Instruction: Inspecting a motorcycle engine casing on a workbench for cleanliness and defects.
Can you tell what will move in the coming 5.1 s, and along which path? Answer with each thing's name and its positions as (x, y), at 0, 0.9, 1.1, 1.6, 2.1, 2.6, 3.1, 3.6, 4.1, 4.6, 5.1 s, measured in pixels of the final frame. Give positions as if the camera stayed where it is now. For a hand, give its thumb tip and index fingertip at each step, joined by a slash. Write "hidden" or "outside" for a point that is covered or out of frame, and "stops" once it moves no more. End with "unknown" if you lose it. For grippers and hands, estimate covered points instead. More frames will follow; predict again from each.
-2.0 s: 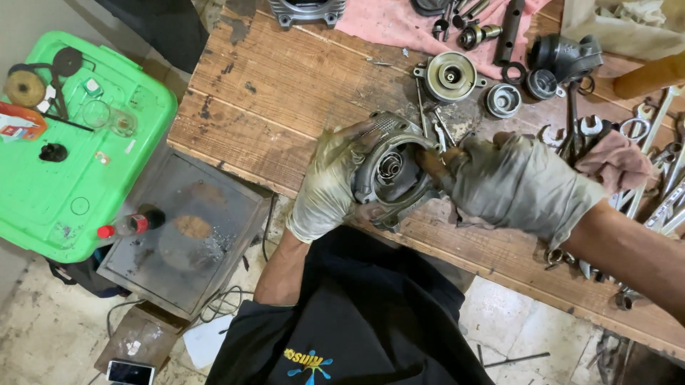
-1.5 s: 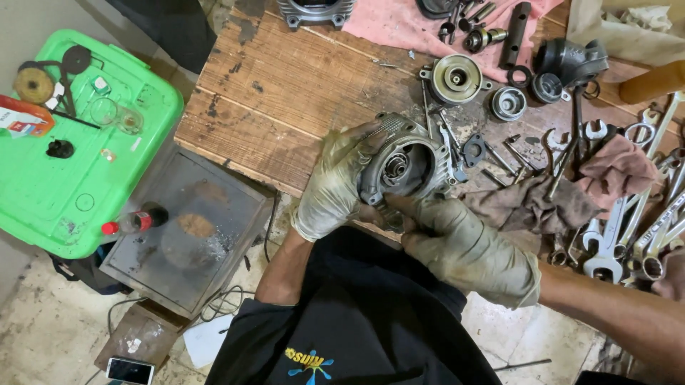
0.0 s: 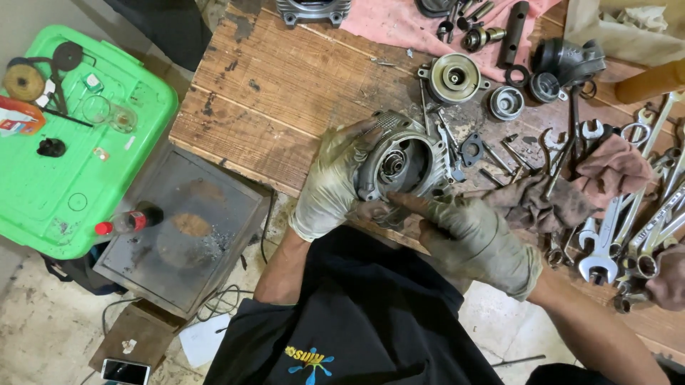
left hand: (394, 213)/(381, 129) (385, 191)/(371, 125) (384, 189)/(372, 121) (386, 184)/(374, 119) (386, 191)/(376, 128) (384, 191)/(373, 123) (382, 190)/(372, 121) (380, 191)/(373, 122) (382, 188)/(373, 123) (386, 195)/(378, 129) (385, 196)/(378, 127)
right hand: (423, 232)/(401, 194) (464, 119)/(438, 115) (465, 152)/(437, 145) (440, 210)/(420, 177) (416, 206)/(391, 190) (418, 188)/(406, 155) (413, 172)/(411, 151) (391, 174)/(383, 131) (394, 175)/(379, 151) (402, 181)/(381, 163) (413, 172)/(415, 165)

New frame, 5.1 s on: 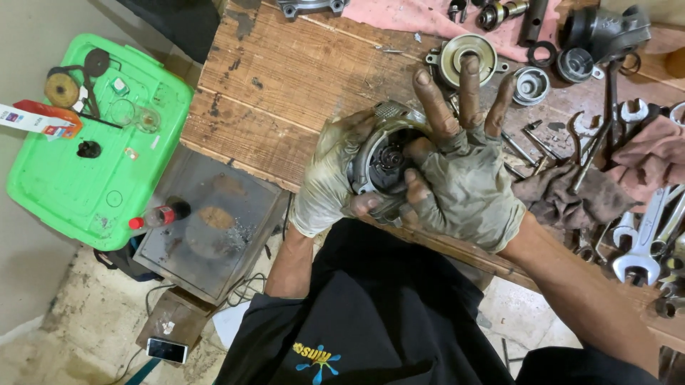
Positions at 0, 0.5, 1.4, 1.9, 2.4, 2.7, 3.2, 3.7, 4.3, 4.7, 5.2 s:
right hand: (407, 172)/(414, 162) (389, 186)/(374, 164) (388, 171)/(364, 140) (392, 191)/(361, 175) (409, 193)/(385, 184) (406, 197)/(378, 170) (417, 188)/(404, 186) (425, 215)/(413, 190) (428, 210)/(417, 178) (423, 180)/(402, 131) (402, 230)/(405, 183)

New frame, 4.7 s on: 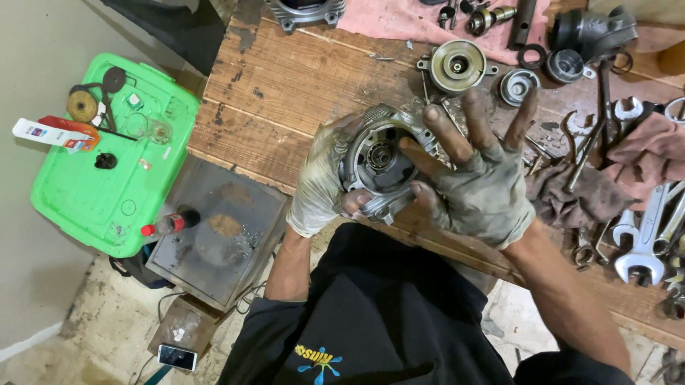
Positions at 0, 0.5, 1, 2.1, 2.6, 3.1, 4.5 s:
left hand: (374, 195)/(359, 122) (372, 199)/(362, 129) (370, 206)/(361, 135) (366, 200)/(361, 129) (366, 181)/(361, 125) (368, 193)/(359, 127) (367, 190)/(359, 116)
right hand: (414, 180)/(394, 134) (394, 228)/(398, 184) (402, 191)/(382, 149) (463, 42)/(423, 54) (395, 68)/(389, 102) (459, 124)/(417, 125) (386, 183)/(357, 148)

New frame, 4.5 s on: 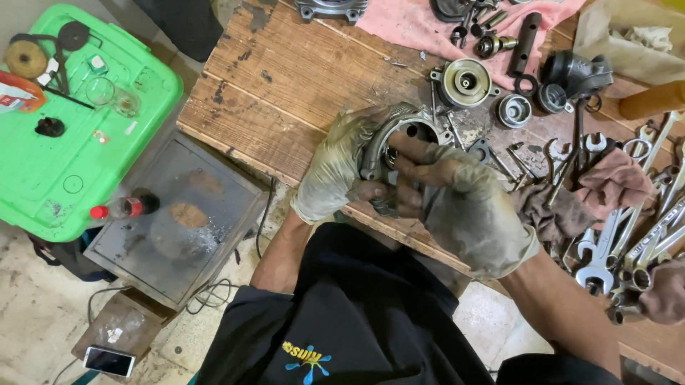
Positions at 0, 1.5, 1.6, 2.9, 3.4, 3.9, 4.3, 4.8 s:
grey metal engine casing: (400, 156) (405, 144) (408, 147) (403, 146) (413, 123) (418, 119) (422, 115) (423, 124)
left hand: (388, 189)/(386, 116) (392, 157)/(376, 107) (395, 161)/(381, 112) (389, 186)/(337, 129) (391, 167)/(324, 83) (431, 159)/(348, 55) (431, 150)/(357, 48) (432, 158)/(363, 56)
right hand: (421, 183)/(393, 145) (393, 187)/(481, 117) (412, 190)/(486, 121) (459, 150)/(467, 82) (453, 91)/(444, 51) (450, 76)/(437, 47) (468, 75)/(472, 44) (497, 154)/(513, 126)

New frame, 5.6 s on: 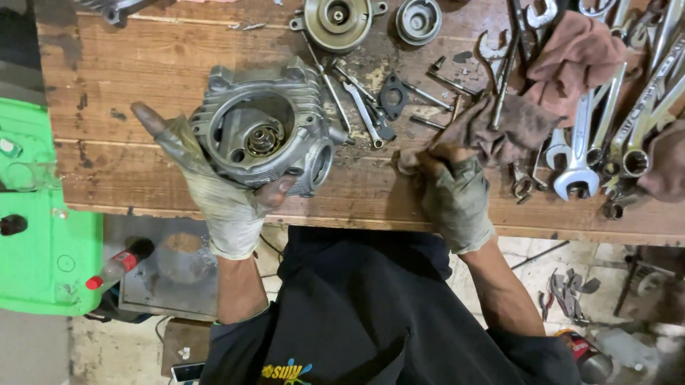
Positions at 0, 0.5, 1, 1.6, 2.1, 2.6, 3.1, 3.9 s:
dirty brown rag: (492, 130) (487, 131) (481, 145) (484, 138) stops
thin brass-coloured rod: (456, 108) (456, 108) (456, 108) (423, 132) (378, 165) (362, 153) (352, 167) (359, 154)
left hand: (293, 186)/(141, 114) (321, 175)/(202, 90) (337, 163)/(226, 72) (296, 185)/(154, 114) (286, 178)/(160, 102) (292, 190)/(158, 130) (288, 182)/(153, 109) (286, 176)/(149, 104)
right hand: (428, 162)/(424, 152) (436, 186)/(434, 162) (474, 154)/(479, 136) (466, 98)/(470, 73) (392, 169)/(403, 167) (353, 149)/(341, 148) (371, 164)/(336, 159) (372, 158)/(355, 151)

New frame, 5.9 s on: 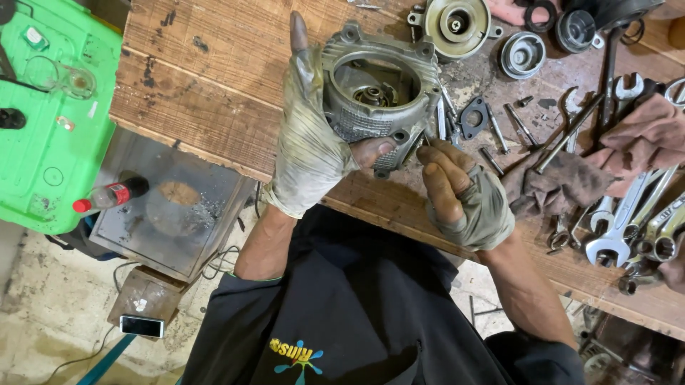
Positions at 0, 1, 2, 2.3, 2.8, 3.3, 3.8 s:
grey metal engine casing: (379, 96) (359, 134) (355, 126) (352, 99) (381, 78) (379, 81) (375, 86)
thin brass-coloured rod: (428, 143) (427, 164) (472, 183) (461, 172) (486, 152) (497, 135) (506, 122)
left hand: (398, 143)/(292, 24) (346, 206)/(262, 105) (353, 191)/(267, 101) (353, 152)/(265, 55) (389, 95)/outside (388, 101)/outside (368, 124)/(282, 1)
right hand: (440, 169)/(429, 175) (429, 177)/(432, 177) (458, 177)/(463, 173) (453, 164)/(468, 159) (471, 139)/(483, 137) (438, 122)/(435, 119) (499, 126)/(500, 117)

